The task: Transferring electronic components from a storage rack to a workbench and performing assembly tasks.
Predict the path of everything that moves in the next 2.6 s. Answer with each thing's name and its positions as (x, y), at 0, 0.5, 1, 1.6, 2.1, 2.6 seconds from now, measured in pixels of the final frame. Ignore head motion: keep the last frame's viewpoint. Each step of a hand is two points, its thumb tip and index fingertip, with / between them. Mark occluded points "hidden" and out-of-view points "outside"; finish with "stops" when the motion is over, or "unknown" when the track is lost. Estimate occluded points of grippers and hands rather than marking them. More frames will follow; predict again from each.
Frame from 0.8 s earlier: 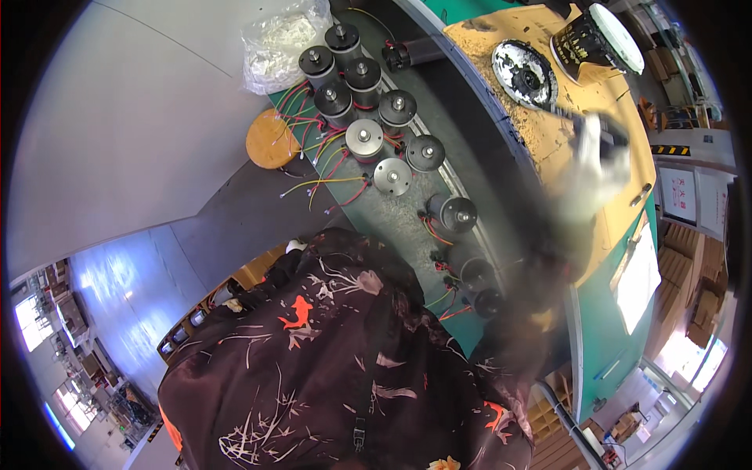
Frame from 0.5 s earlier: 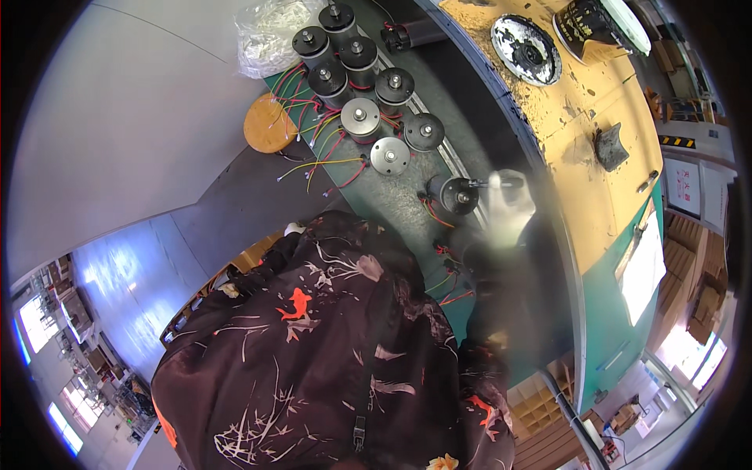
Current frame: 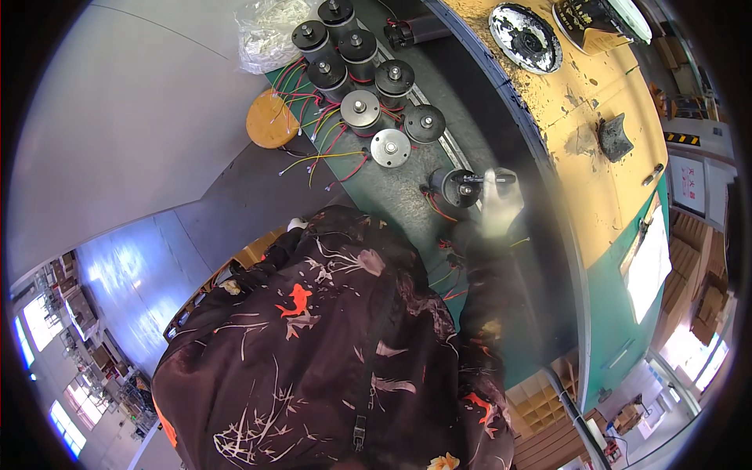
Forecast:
small black paint brush: (485, 180) (519, 160) (578, 56) (504, 205) (501, 203) (623, 182)
right hand: (491, 170)/(496, 175) (542, 160)/(548, 157) (588, 48)/(592, 55) (521, 201)/(522, 207) (513, 200)/(515, 205) (607, 217)/(621, 207)

